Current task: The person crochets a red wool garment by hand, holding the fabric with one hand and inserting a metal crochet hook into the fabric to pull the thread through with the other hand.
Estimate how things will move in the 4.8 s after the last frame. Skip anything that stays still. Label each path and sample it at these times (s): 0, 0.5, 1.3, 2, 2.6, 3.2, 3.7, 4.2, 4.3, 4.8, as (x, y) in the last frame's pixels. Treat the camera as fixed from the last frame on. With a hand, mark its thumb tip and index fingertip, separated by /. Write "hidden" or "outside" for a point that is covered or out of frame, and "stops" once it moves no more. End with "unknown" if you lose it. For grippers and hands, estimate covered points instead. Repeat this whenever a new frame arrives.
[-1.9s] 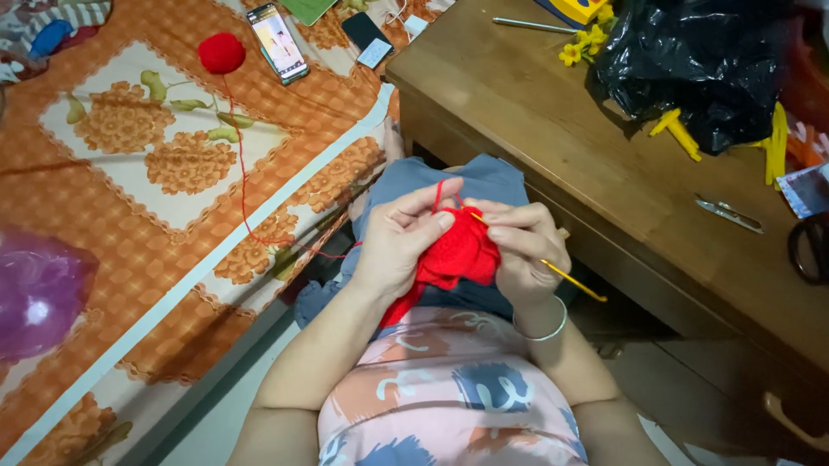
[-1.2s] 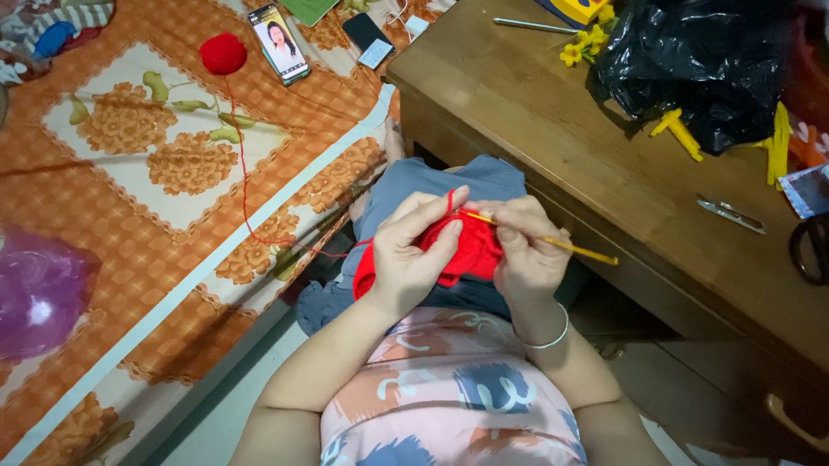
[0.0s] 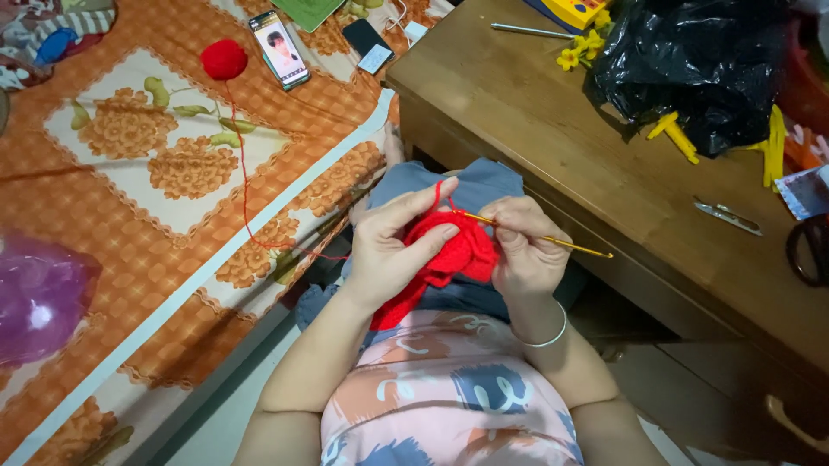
red crocheted wool garment: (451, 256) (459, 253) (438, 259) (466, 252) (456, 249) (443, 263) (429, 270) (466, 257) stops
gold metal crochet hook: (534, 234) (534, 248) (533, 247) (530, 250) (516, 239) (550, 239) (560, 216) (536, 210) (539, 218) (549, 210)
left hand: (460, 230)/(453, 184) (467, 233)/(457, 186) (437, 213)/(455, 201) (462, 226)/(468, 206) (466, 222)/(440, 166) (460, 230)/(455, 180) (452, 239)/(464, 196) (477, 224)/(477, 181) (477, 220)/(475, 177) (468, 221)/(474, 183)
right hand: (498, 226)/(496, 220) (490, 225)/(490, 223) (493, 230)/(489, 228) (484, 225)/(483, 226) (486, 223)/(488, 219) (525, 231)/(509, 213) (542, 216)/(517, 199) (533, 206)/(519, 197) (526, 215)/(513, 203) (533, 205)/(523, 188)

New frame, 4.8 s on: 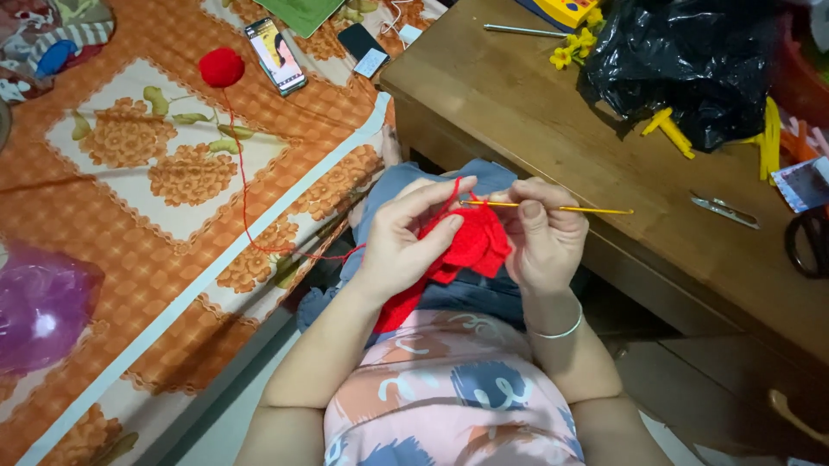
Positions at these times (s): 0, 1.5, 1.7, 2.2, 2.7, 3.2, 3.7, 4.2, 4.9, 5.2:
red crocheted wool garment: (464, 250) (455, 251) (447, 254) (469, 246) (474, 251) (473, 246) (453, 253) (466, 243) (462, 255) (456, 259)
gold metal crochet hook: (545, 207) (530, 256) (541, 257) (544, 230) (521, 238) (534, 212) (527, 217) (531, 216) (541, 226) (560, 224)
left hand: (465, 219)/(470, 181) (461, 214)/(455, 177) (453, 209)/(454, 181) (466, 218)/(468, 184) (475, 221)/(482, 204) (458, 226)/(462, 192) (399, 200)/(423, 197) (426, 206)/(429, 182) (477, 225)/(447, 144) (470, 226)/(444, 148)
right hand: (530, 202)/(520, 185) (500, 244)/(493, 242) (521, 244)/(506, 235) (526, 223)/(519, 206) (492, 214)/(492, 214) (526, 209)/(531, 194) (522, 219)/(525, 207) (520, 211)/(521, 198) (517, 222)/(508, 209) (551, 216)/(531, 196)

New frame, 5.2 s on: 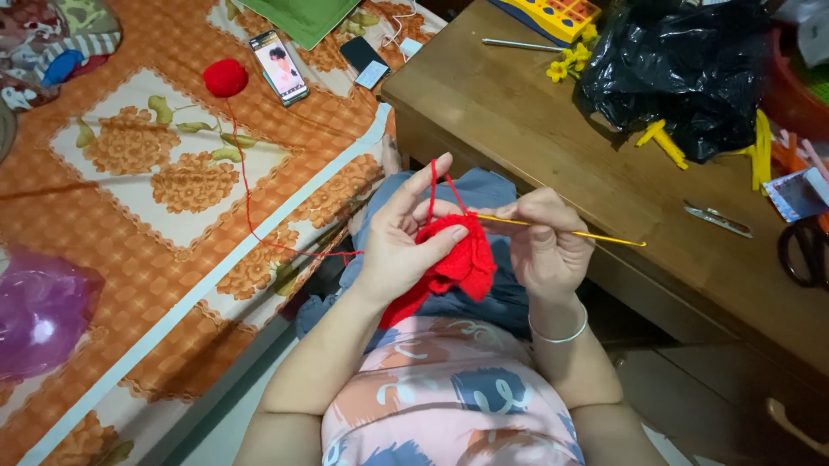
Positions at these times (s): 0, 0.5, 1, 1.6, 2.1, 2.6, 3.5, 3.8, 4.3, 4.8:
red crocheted wool garment: (453, 265) (444, 274) (445, 273) (444, 275) (434, 278) (462, 256) stops
gold metal crochet hook: (554, 230) (560, 229) (557, 267) (557, 247) (549, 216) (543, 203) (568, 206) (568, 210) (564, 232) (522, 261)
left hand: (467, 233)/(441, 157) (462, 248)/(461, 170) (463, 241)/(460, 163) (466, 243)/(457, 165) (462, 252)/(475, 184) (477, 223)/(471, 153) (465, 217)/(460, 150) (465, 217)/(460, 150) (461, 217)/(457, 155) (464, 218)/(448, 157)
right hand: (546, 223)/(526, 203) (557, 229)/(526, 213) (518, 251)/(505, 246) (540, 240)/(520, 226) (547, 210)/(529, 207) (538, 202)/(530, 184) (560, 200)/(547, 173) (562, 202)/(546, 181) (538, 216)/(522, 200) (487, 229)/(477, 229)

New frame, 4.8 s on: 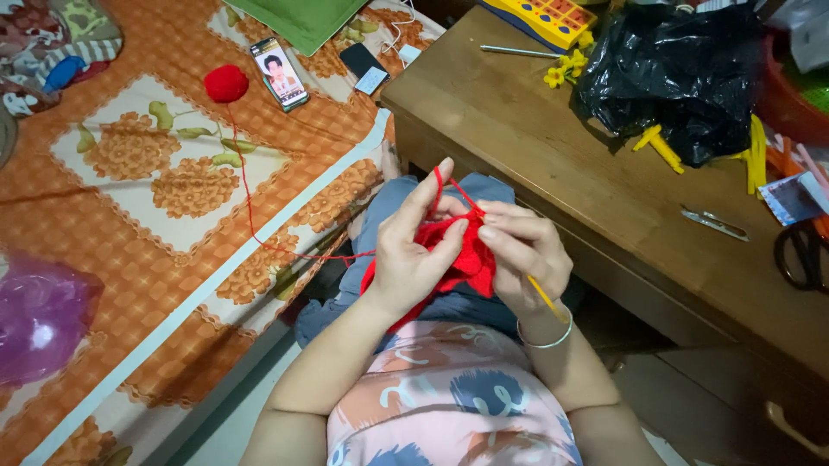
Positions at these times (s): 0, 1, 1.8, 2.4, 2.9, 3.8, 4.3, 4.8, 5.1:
gold metal crochet hook: (521, 264) (538, 221) (524, 222) (524, 213) (553, 221) (537, 213) (544, 214) (547, 196) (540, 192)
left hand: (464, 222)/(448, 162) (467, 223)/(461, 175) (463, 219)/(455, 186) (472, 230)/(450, 182) (470, 231)/(458, 178) (484, 233)/(489, 190) (498, 236)/(494, 185) (460, 216)/(475, 165) (474, 211)/(476, 153)
right hand: (487, 232)/(477, 232) (538, 218)/(528, 203) (519, 222)/(521, 205) (520, 216)/(520, 200) (544, 217)/(524, 201) (549, 207)/(532, 197) (534, 211)/(522, 193) (550, 193)/(535, 175) (527, 189)/(515, 170)

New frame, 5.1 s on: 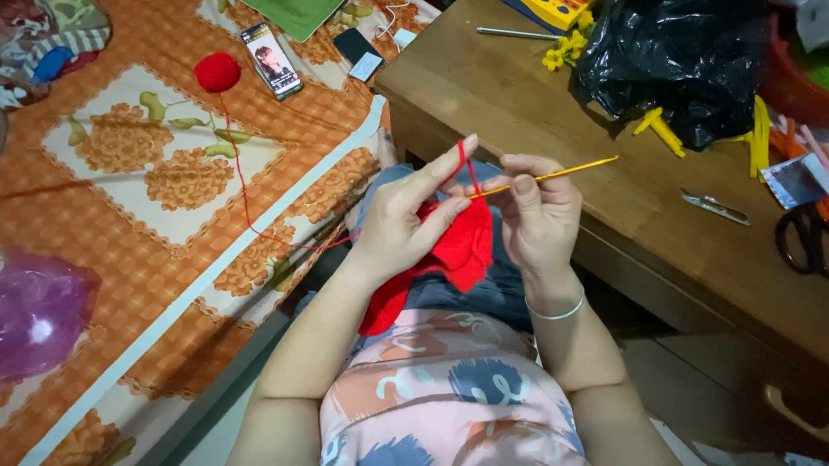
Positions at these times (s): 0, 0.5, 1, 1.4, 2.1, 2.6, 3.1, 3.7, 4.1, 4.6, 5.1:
red crocheted wool garment: (448, 249) (425, 210) (429, 209) (436, 201) (434, 204) (440, 210) (424, 218) (413, 195) (403, 195) (397, 187) (390, 184)
gold metal crochet hook: (539, 179) (476, 61) (463, 69) (462, 60) (454, 78) (465, 95) (445, 87) (414, 74) stops
left hand: (471, 198)/(473, 138) (415, 114)/(403, 70) (405, 106)/(397, 70) (406, 95)/(386, 46) (400, 107)/(384, 69) (407, 122)/(400, 88) (395, 117)/(375, 78) (379, 97)/(352, 60) (395, 82)/(381, 53) (388, 84)/(376, 50) (378, 95)/(361, 56)
right hand: (526, 175)/(514, 156) (454, 185)/(477, 127) (486, 139)/(487, 123) (461, 141)/(447, 132) (527, 124)/(508, 108) (494, 196)/(486, 172) (483, 237)/(477, 222) (474, 256)/(462, 228) (445, 292)/(417, 278) (417, 269)/(404, 263) (371, 271)/(364, 257)

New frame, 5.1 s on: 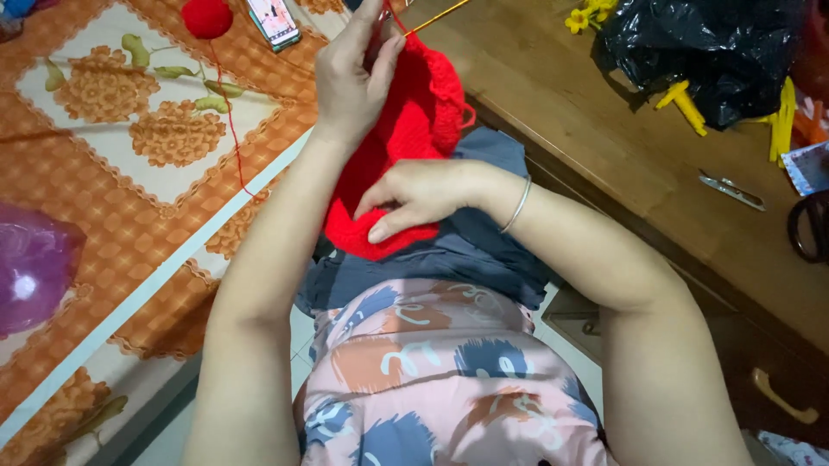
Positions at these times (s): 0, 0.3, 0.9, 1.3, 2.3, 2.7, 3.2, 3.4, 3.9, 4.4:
red crocheted wool garment: (402, 142) (385, 163) (392, 145) (397, 144) (414, 132) (415, 134) (408, 129) (414, 135) (395, 191) (417, 198)
gold metal crochet hook: (437, 17) (413, 17) (380, 13) (376, 13) hidden hidden hidden hidden (495, 18) (501, 46)
left hand: (394, 41)/outside (379, 40)/outside (355, 36)/outside (352, 35)/outside (337, 11)/outside (343, 5)/(340, 11) (347, 3)/(344, 4) (356, 11)/(352, 0) (416, 57)/outside (435, 75)/(434, 19)
right hand: (377, 234)/(369, 220) (416, 189)/(389, 183) (438, 190)/(445, 178) (449, 191)/(441, 178) (503, 190)/(468, 167) (459, 262)/(467, 222) (457, 216)/(459, 203) (440, 233)/(436, 218) (434, 212)/(424, 168) (444, 220)/(444, 173)

